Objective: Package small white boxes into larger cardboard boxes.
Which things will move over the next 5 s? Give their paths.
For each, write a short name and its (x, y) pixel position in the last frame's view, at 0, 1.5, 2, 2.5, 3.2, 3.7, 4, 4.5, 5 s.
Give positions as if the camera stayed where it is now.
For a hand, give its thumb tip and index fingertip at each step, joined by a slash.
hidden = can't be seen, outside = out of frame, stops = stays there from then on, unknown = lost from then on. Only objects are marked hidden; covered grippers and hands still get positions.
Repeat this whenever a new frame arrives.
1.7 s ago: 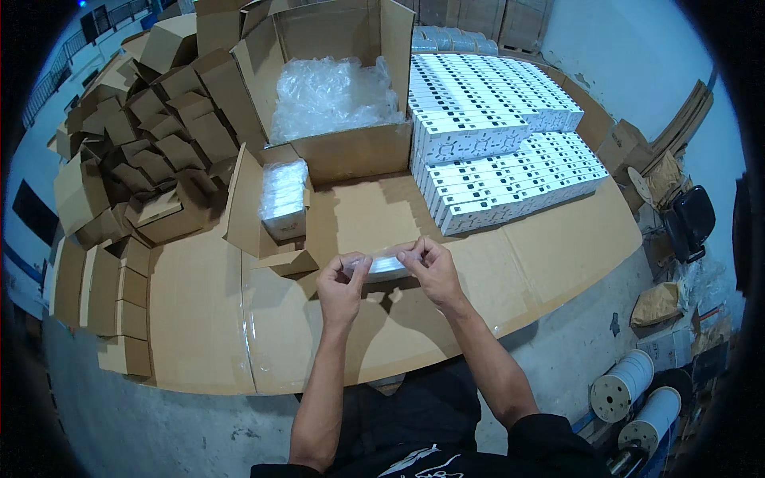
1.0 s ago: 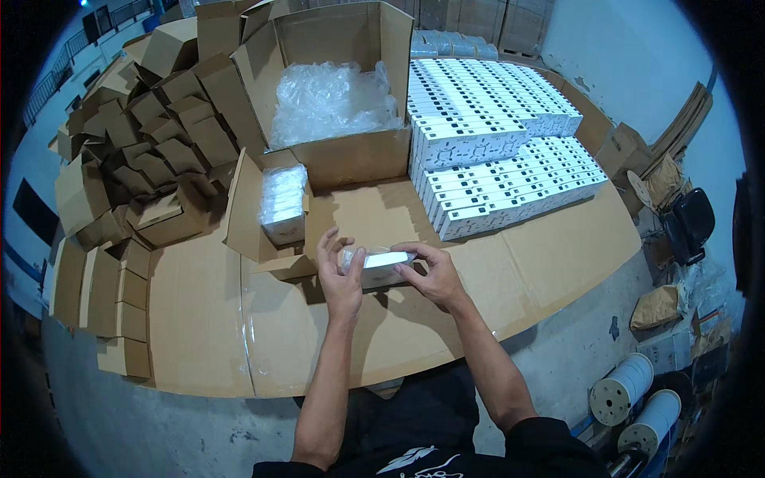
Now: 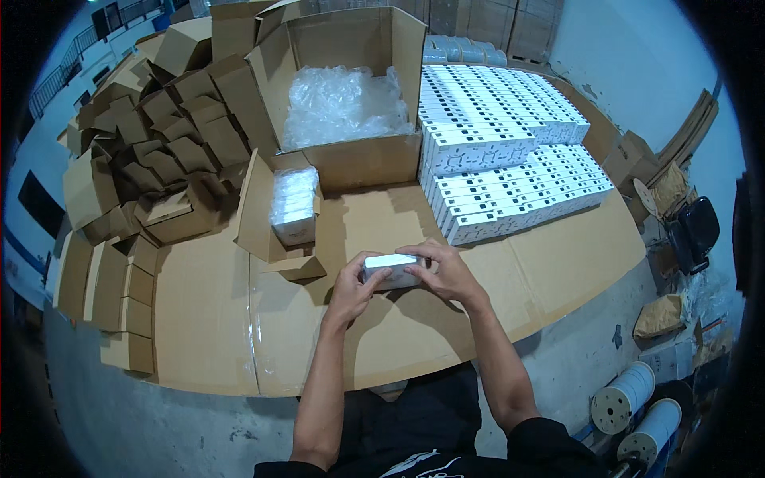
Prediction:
small white box in clear plastic bag: (391, 270) (294, 218) (294, 230) (296, 226) (295, 234) stops
left hand: (389, 271)/(384, 260) (383, 323)/(366, 296) (384, 323)/(366, 296) (382, 321)/(367, 294) (372, 317)/(365, 296) (365, 320)/(354, 298) stops
right hand: (410, 268)/(403, 252) (322, 213)/(315, 199) (315, 227)/(309, 218) (311, 230)/(309, 221) (529, 132)/(536, 111) (573, 141)/(580, 121) (573, 146)/(578, 126) (584, 146)/(580, 135) (588, 152)/(587, 137)

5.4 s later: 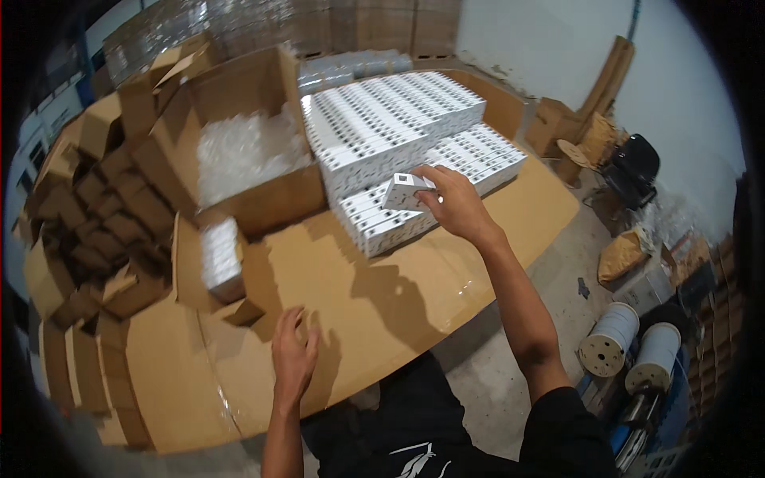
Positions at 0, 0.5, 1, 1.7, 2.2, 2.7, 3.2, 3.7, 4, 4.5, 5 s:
small white box: (408, 192) (316, 276) (309, 267) stops
clear plastic bag: hidden hidden hidden hidden hidden hidden hidden (237, 130) (227, 122) (325, 308) (336, 322)
left hand: (314, 328)/(300, 310) (291, 284)/(298, 273) (302, 283)/(290, 269) (308, 291)/(295, 274) (305, 293)/(295, 276) (298, 269)/(278, 250) (252, 139)/(237, 128) (218, 127)/(214, 130) (208, 122)/(210, 123) (290, 309)/(292, 305) (322, 324)/(313, 316)
right hand: (424, 193)/(418, 175) (332, 280)/(326, 265) (335, 271)/(335, 260) (338, 280)/(341, 263) (338, 278)/(340, 263) (357, 308)/(352, 279) (356, 314)/(352, 287) (353, 311)/(351, 286) (355, 308)/(351, 285) (347, 324)/(348, 276) (342, 320)/(342, 316)

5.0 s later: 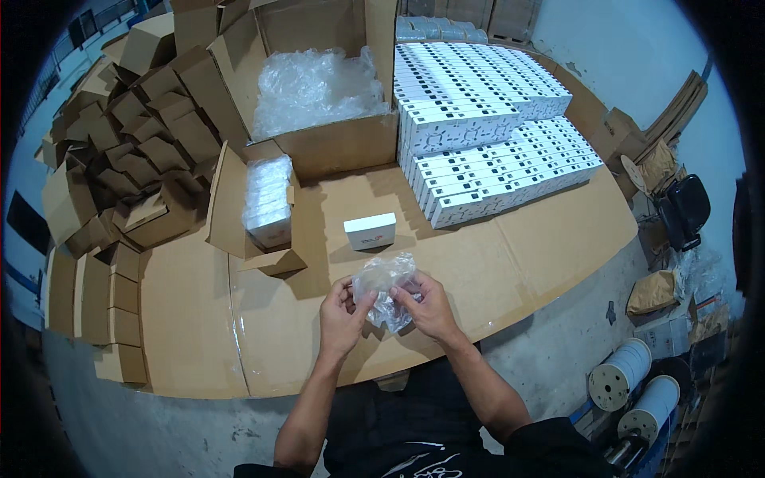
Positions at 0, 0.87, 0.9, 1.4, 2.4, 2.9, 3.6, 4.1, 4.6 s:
clear plastic bag: (385, 290) (372, 285) (372, 285) (381, 296) (369, 299) stops
left hand: (369, 291)/(360, 278) (344, 278)/(349, 282) (343, 278)/(349, 282) (343, 281)/(348, 285) (331, 267)/(337, 269) (350, 283)/(351, 289) (357, 282)/(351, 289) (387, 314)/(356, 282) (387, 317)/(362, 283)
right hand: (392, 291)/(392, 286) (400, 289)/(405, 267) (401, 287)/(406, 265) (413, 261)/(406, 263) (393, 276)/(390, 283) (420, 258)/(412, 265) (391, 279)/(387, 270) (375, 289)/(369, 277) (382, 285)/(348, 261)

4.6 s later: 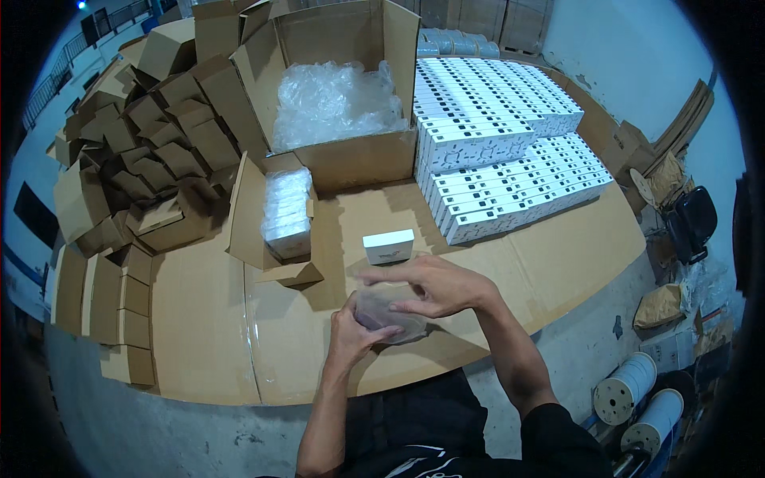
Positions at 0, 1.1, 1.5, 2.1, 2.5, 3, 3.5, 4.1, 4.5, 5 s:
small white box: (388, 247) (388, 232) (386, 260) (387, 273) (373, 276) (380, 288) (384, 280) stops
clear plastic bag: (390, 313) (385, 301) (386, 306) (387, 308) (380, 297) (380, 285) (385, 277) (387, 288) stops
left hand: (400, 329)/(376, 296) (392, 318)/(365, 286) (389, 313)/(363, 289) (379, 302)/(364, 294) (360, 285)/(359, 291) (360, 272)/(359, 269) (352, 265)/(360, 260) (366, 290)/(366, 288) (368, 273)/(361, 282) (366, 269)/(353, 269)
right hand: (398, 299)/(366, 275) (416, 240)/(424, 230) (414, 251)/(418, 242) (410, 259)/(416, 250) (404, 262)/(402, 259) (396, 264)/(388, 267) (404, 258)/(391, 254) (408, 287)/(400, 280) (401, 271)/(416, 278) (401, 288)/(396, 272)

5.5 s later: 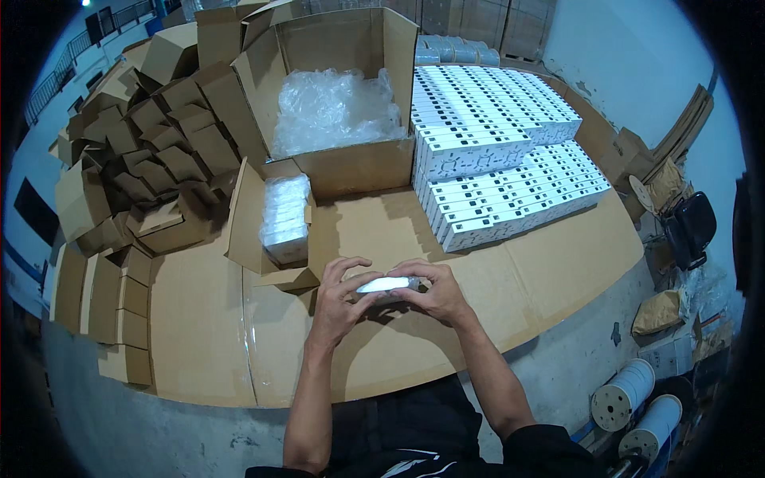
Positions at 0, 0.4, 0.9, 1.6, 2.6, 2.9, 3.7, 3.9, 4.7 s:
small white box: (386, 289) (383, 286) (388, 250) (287, 236) (277, 252) stops
clear plastic bag: (386, 289) (383, 286) (386, 251) (285, 236) (277, 252) stops
small white box: hidden hidden hidden hidden hidden hidden (603, 183) (601, 193) (598, 209)
left hand: (376, 291)/(379, 276) (376, 288)/(374, 278) (377, 314)/(348, 280) (375, 333)/(356, 305) (375, 335)/(352, 308) (367, 335)/(350, 307) (358, 315)/(345, 295) stops
right hand: (396, 292)/(393, 275) (401, 283)/(396, 264) (411, 256)/(407, 243) (322, 236)/(317, 222) (298, 247)/(288, 242) (302, 261)/(296, 238) (588, 187)/(593, 169) (596, 199)/(603, 180) (604, 219)/(605, 206)

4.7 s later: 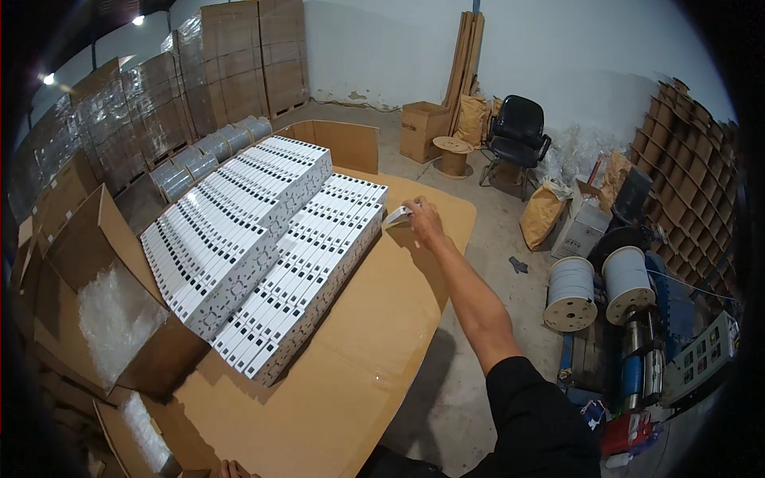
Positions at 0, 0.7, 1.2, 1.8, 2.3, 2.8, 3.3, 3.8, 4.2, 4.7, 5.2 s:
small white box: (398, 216) (275, 372) (210, 435) (225, 430) (219, 435) stops
clear plastic bag: hidden hidden hidden hidden hidden hidden (109, 276) (80, 272) (225, 452) (267, 469) (268, 455)
left hand: (253, 475)/(232, 465) (256, 468)/(241, 457) (221, 441)/(222, 431) (235, 441)/(222, 428) (225, 449)/(200, 435) (124, 300)/(113, 291) (125, 281)/(120, 281) (92, 302)/(94, 307) (241, 476)/(237, 473) outside/(256, 472) outside
right hand: (412, 217)/(404, 206) (307, 366)/(284, 353) (250, 436)/(227, 427) (257, 416)/(250, 401) (275, 430)/(255, 403) (274, 435)/(254, 405) (269, 434)/(253, 401) (275, 430)/(258, 401) (282, 434)/(272, 423) (277, 461)/(278, 459) (282, 429)/(282, 427)

